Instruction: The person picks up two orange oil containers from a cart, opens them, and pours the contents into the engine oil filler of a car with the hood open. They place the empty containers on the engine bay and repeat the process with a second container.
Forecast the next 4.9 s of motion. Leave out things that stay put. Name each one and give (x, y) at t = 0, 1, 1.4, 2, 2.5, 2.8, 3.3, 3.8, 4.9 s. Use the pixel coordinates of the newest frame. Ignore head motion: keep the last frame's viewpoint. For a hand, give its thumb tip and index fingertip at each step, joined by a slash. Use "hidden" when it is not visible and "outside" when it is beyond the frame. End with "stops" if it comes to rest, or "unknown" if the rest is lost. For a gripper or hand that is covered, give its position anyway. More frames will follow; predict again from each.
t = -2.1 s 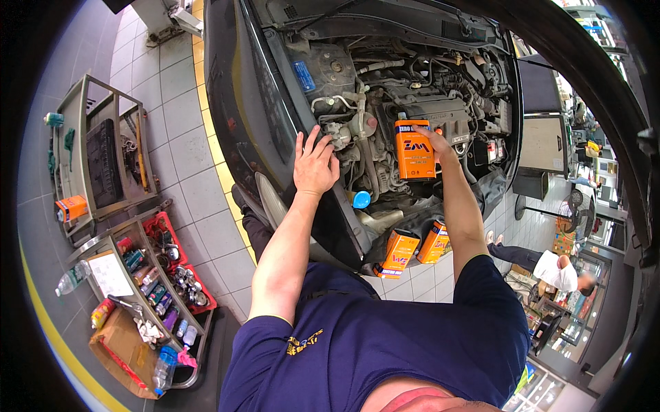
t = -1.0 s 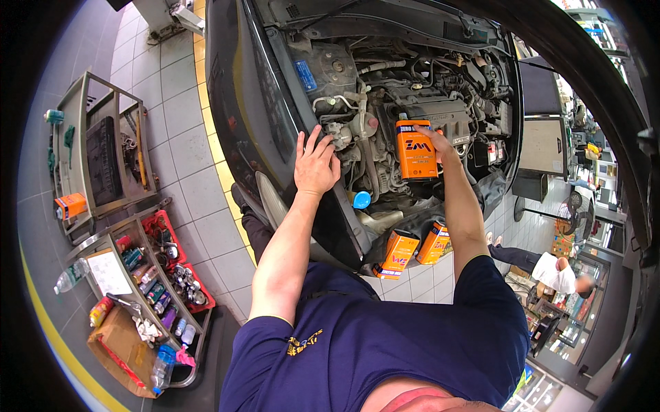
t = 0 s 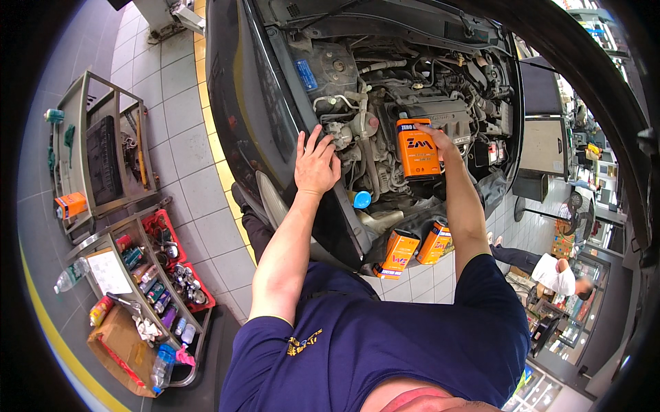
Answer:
orange oil can: (419, 148) (421, 143) (422, 140) (425, 136) (428, 132) (429, 129) (429, 127) (426, 119) (413, 144)
right hand: (416, 124)/(413, 133) (415, 118)/(413, 127) (414, 115)/(413, 124) (413, 112)/(412, 120) (411, 111)/(415, 119) (409, 111)/(415, 120) (410, 114)/(423, 109) (410, 120)/(421, 98) (405, 122)/(423, 125)

